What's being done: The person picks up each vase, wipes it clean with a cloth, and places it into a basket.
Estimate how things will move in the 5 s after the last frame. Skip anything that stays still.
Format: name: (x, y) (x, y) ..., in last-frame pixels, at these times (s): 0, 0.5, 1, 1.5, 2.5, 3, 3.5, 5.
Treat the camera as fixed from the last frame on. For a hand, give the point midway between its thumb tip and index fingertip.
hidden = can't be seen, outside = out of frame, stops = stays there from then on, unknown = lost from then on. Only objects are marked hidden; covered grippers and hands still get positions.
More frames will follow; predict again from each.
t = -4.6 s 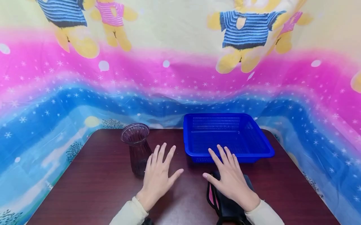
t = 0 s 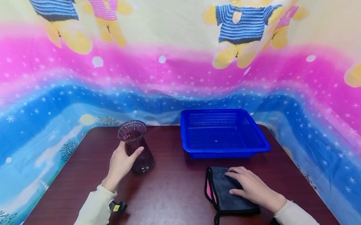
right hand: (229, 184) (228, 188) (229, 189) (230, 190) (228, 189) (232, 191) (229, 189) (228, 183)

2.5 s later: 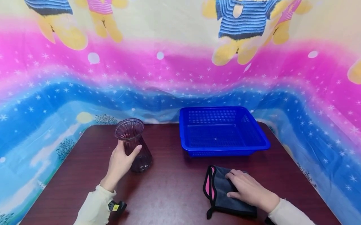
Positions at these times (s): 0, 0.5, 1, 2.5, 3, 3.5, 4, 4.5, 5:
dark gray and pink cloth: (228, 192) (228, 192) (228, 192) (226, 191) (220, 190) (213, 188) (207, 187) (203, 187) (198, 186)
right hand: (228, 188) (231, 190) (229, 188) (228, 182) (221, 180) (215, 180) (210, 179) (206, 179) (201, 177)

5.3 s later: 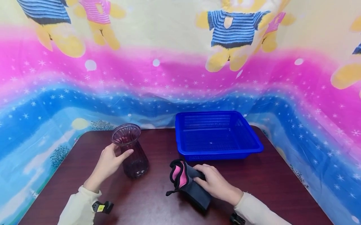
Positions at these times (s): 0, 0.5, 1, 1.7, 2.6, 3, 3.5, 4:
dark gray and pink cloth: (190, 184) (183, 181) (172, 175) (151, 161) (142, 168) (144, 173) (146, 173) (144, 162)
right hand: (194, 176) (186, 173) (177, 168) (157, 155) (147, 162) (149, 169) (150, 168) (148, 155)

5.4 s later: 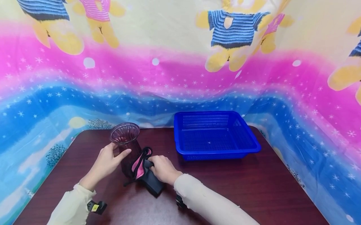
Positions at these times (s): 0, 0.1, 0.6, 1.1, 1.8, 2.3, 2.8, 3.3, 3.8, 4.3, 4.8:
dark gray and pink cloth: (145, 171) (146, 174) (145, 172) (142, 164) (139, 157) (142, 162) (144, 170) (145, 173) stops
right hand: (150, 168) (152, 170) (151, 169) (147, 158) (145, 152) (147, 159) (150, 166) stops

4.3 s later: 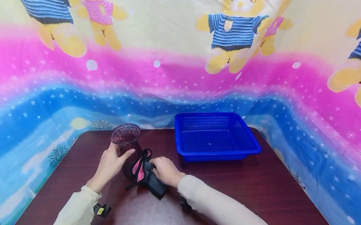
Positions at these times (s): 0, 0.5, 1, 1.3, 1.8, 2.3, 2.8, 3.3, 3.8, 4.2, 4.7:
dark gray and pink cloth: (147, 173) (146, 174) (145, 175) (143, 175) (142, 171) (138, 161) (137, 161) (142, 170) (143, 174) (142, 172) (137, 162)
right hand: (152, 169) (152, 170) (150, 169) (149, 170) (147, 166) (145, 154) (144, 155) (147, 166) (149, 170) (147, 167) (143, 156)

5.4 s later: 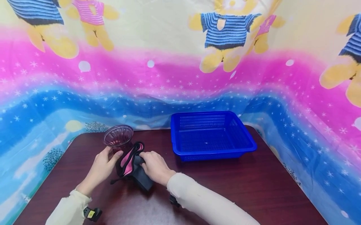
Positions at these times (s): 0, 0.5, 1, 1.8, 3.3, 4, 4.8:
dark gray and pink cloth: (135, 167) (138, 173) (136, 169) (133, 163) (136, 166) (134, 164) (141, 174)
right hand: (141, 162) (144, 167) (142, 162) (140, 158) (141, 160) (140, 158) (146, 171)

